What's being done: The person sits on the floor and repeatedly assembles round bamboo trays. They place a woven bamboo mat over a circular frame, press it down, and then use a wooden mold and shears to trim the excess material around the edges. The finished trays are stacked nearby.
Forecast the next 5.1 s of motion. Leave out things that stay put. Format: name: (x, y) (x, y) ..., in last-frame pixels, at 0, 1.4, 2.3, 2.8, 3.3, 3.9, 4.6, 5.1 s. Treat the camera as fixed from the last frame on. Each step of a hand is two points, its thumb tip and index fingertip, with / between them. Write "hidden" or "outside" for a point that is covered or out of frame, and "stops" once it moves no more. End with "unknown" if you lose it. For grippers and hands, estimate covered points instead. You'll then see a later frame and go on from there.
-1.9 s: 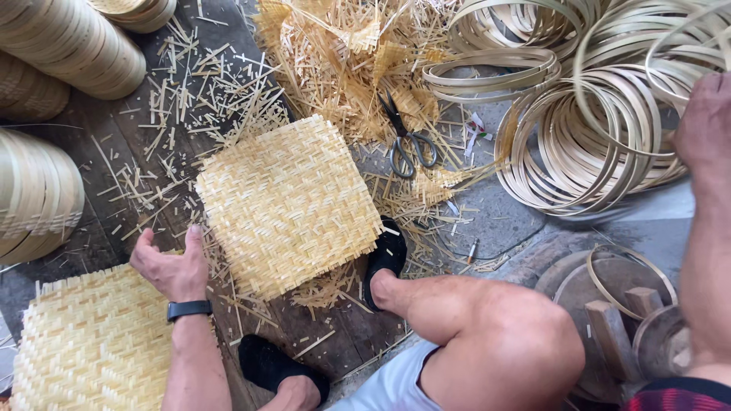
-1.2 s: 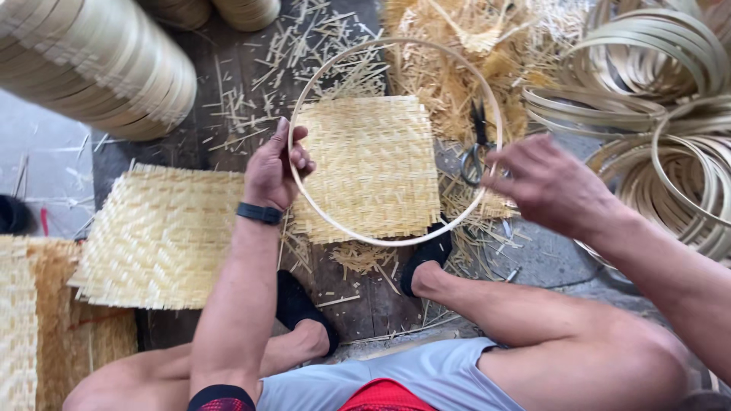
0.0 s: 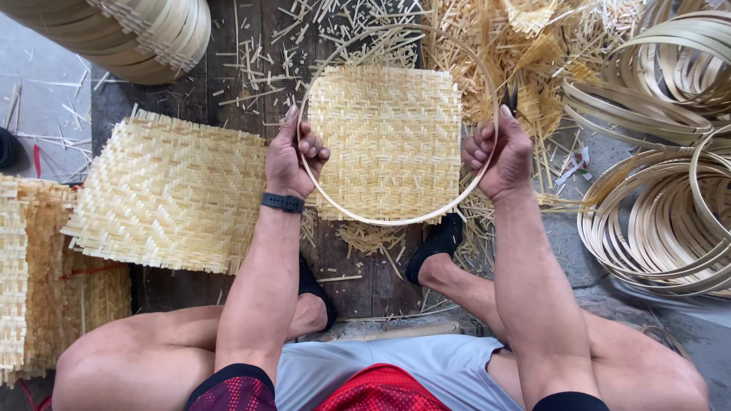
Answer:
bamboo hoop: (399, 124) (374, 146) (375, 149) (374, 150) (374, 141) (377, 147) (371, 144) (371, 155)
woven bamboo mat: (385, 144) (385, 144) (385, 144) (385, 144) (375, 144) (376, 150) (370, 154) (370, 165)
left hand: (287, 108)/(303, 130) (309, 151)/(303, 151) (314, 154)/(307, 153) (312, 158)/(306, 158) (365, 92)/(357, 84) (363, 88)/(363, 86) (365, 86)/(357, 101) (368, 89)/(362, 101)
right hand: (510, 107)/(492, 134) (437, 152)/(440, 145) (436, 154)/(440, 146) (437, 152)/(441, 148) (339, 213)/(341, 172) (341, 211)/(341, 176) (380, 76)/(381, 78) (410, 102)/(406, 111)

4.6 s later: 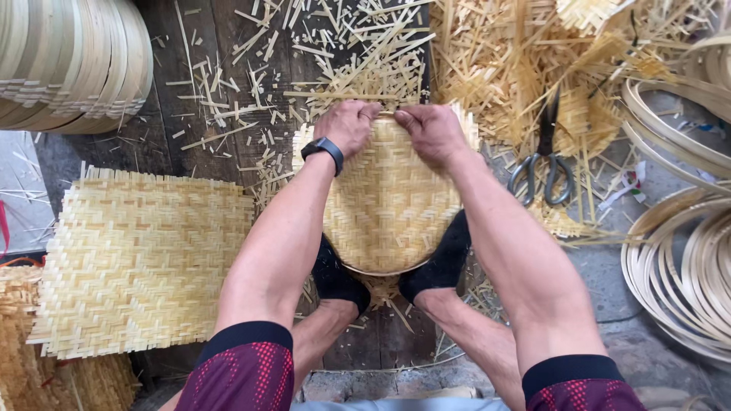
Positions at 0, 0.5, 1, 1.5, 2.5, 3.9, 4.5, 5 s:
bamboo hoop: (388, 193) (389, 201) (385, 197) (390, 204) (391, 197) (396, 198) (406, 213) (403, 231)
woven bamboo mat: (387, 188) (389, 200) (384, 196) (388, 205) (389, 198) (395, 194) (405, 208) (402, 228)
round wooden mold: hidden hidden hidden hidden hidden hidden (405, 212) (402, 230)
left hand: (379, 104)/(369, 120) (383, 110)/(376, 122) (381, 111)/(363, 128) (331, 124)/(319, 106) (309, 180)/(314, 188) (311, 181)/(320, 191) (308, 197)/(328, 200) (380, 235)/(344, 202)
right hand: (399, 105)/(402, 102) (442, 132)/(437, 139) (452, 130)/(445, 155) (332, 122)/(344, 125) (305, 162)/(347, 145) (483, 171)/(464, 179) (498, 196)/(468, 190) (410, 215)/(407, 175)

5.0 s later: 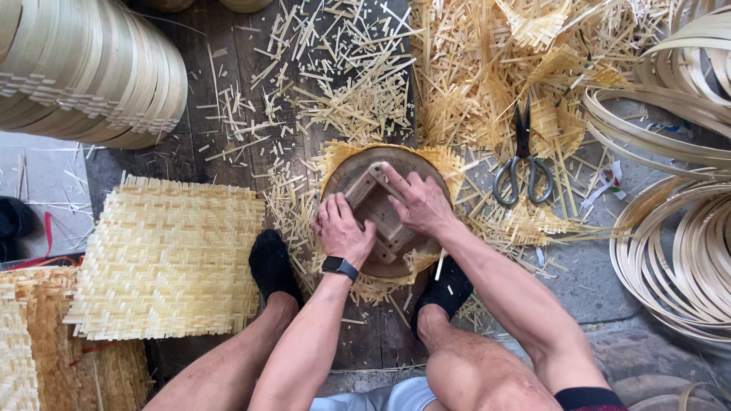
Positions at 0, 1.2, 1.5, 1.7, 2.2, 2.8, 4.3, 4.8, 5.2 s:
bamboo hoop: (386, 213) (387, 199) (390, 196) (391, 196) (387, 196) (383, 197) (378, 207) stops
woven bamboo mat: (386, 212) (385, 198) (388, 193) (390, 194) (386, 194) (383, 197) (378, 209) stops
round wooden mold: (385, 212) (387, 198) (390, 196) (390, 196) (387, 196) (383, 197) (378, 206) stops
metal shears: (523, 159) (525, 160) (557, 183) (580, 241) (576, 134) (513, 229) (458, 179) (456, 182) (458, 177)
left hand: (368, 221)/(335, 191) (424, 218)/(411, 176) (426, 217)/(411, 181) (428, 218)/(414, 182) (421, 222)/(409, 184) (417, 228)/(407, 183) (390, 248)/(411, 211) (431, 229)/(390, 196) (418, 242)/(394, 197)
right hand: (391, 199)/(383, 160) (523, 197)/(545, 177) (565, 216)/(584, 213) (585, 262)/(600, 266) (586, 144)/(613, 128) (500, 246)/(524, 239) (467, 189)/(485, 175) (471, 191)/(484, 177) (476, 180)/(488, 178)

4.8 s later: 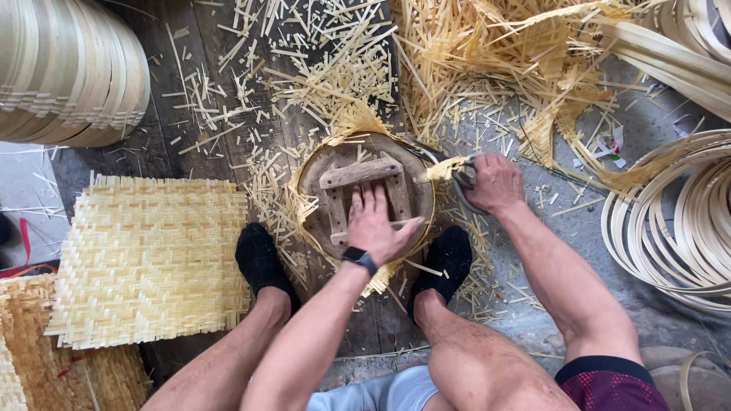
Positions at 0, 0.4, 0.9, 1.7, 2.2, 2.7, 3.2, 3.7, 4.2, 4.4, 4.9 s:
metal shears: (448, 169) (450, 163) (452, 160) (424, 158) (424, 156) (428, 158) (424, 158) (423, 156) (427, 157) (425, 161) (431, 162)
left hand: (419, 222)/(377, 186) (407, 235)/(381, 188) (393, 249)/(387, 199) (406, 194)/(351, 171) (406, 201)/(362, 172) (399, 225)/(379, 178) (389, 239)/(389, 189) (376, 248)/(399, 206) (408, 215)/(368, 183) (401, 219)/(368, 181) (396, 237)/(381, 189)
right hand: (464, 178)/(478, 163) (470, 167)/(482, 164) (476, 164)/(483, 163) (434, 173)/(449, 142) (435, 171)/(452, 144) (433, 169)/(456, 144) (434, 162)/(453, 138) (432, 167)/(462, 147) (431, 166)/(446, 144) (434, 159)/(446, 153) (447, 158)/(457, 154)

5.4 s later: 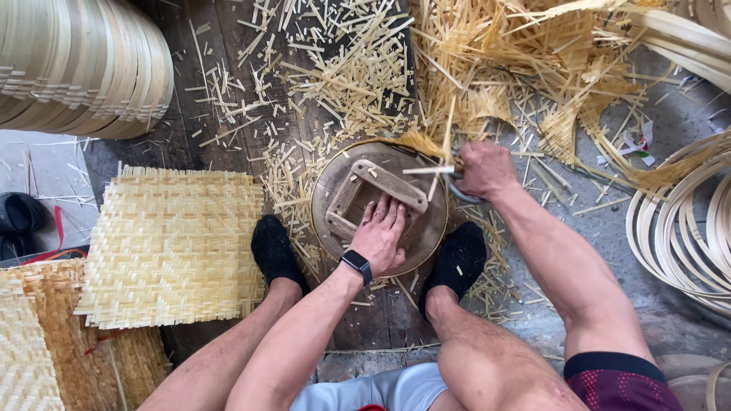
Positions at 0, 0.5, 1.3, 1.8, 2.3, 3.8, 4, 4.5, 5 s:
bamboo hoop: (380, 209) (380, 209) (377, 210) (381, 209) (387, 211) (378, 198) (379, 185) (384, 178) (372, 167)
woven bamboo mat: (380, 208) (380, 209) (377, 210) (381, 209) (387, 211) (378, 198) (379, 185) (384, 178) (367, 166)
round wooden mold: (380, 208) (380, 209) (377, 210) (381, 209) (388, 213) (379, 198) (381, 185) (384, 178) (382, 168)
metal shears: (448, 167) (445, 163) (451, 119) (524, 143) (514, 145) stops
left hand: (397, 254)/(401, 204) (380, 255)/(401, 213) (377, 254)/(399, 222) (390, 204)/(395, 209) (408, 148)/(399, 146) (316, 204)/(314, 223) (327, 214)/(323, 228) (360, 240)/(354, 241) (343, 212)/(324, 207)
right hand: (465, 168)/(475, 161) (463, 174)/(470, 154) (478, 133)/(483, 135) (517, 181)/(534, 174) (445, 199)/(449, 200) (438, 197)/(446, 190) (443, 198)/(449, 188) (443, 209)/(446, 209) (379, 173)/(383, 151)

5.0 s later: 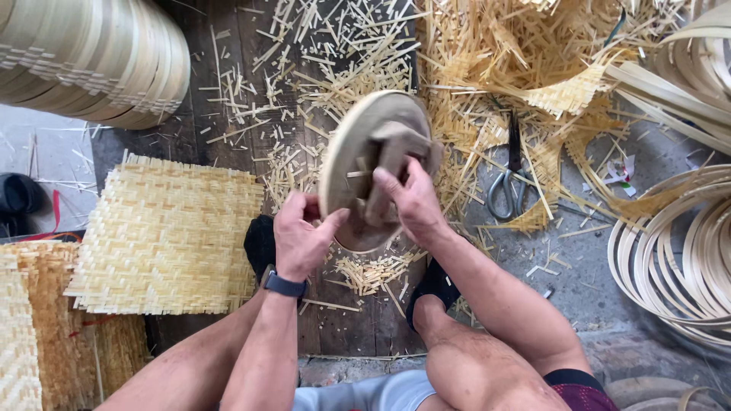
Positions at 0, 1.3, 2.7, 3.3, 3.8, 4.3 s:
left hand: (341, 212)/(321, 205) (302, 127)/(292, 131) outside outside outside unknown
right hand: (380, 176)/(385, 155) (459, 222)/(454, 215) (463, 216)/(464, 219) stops

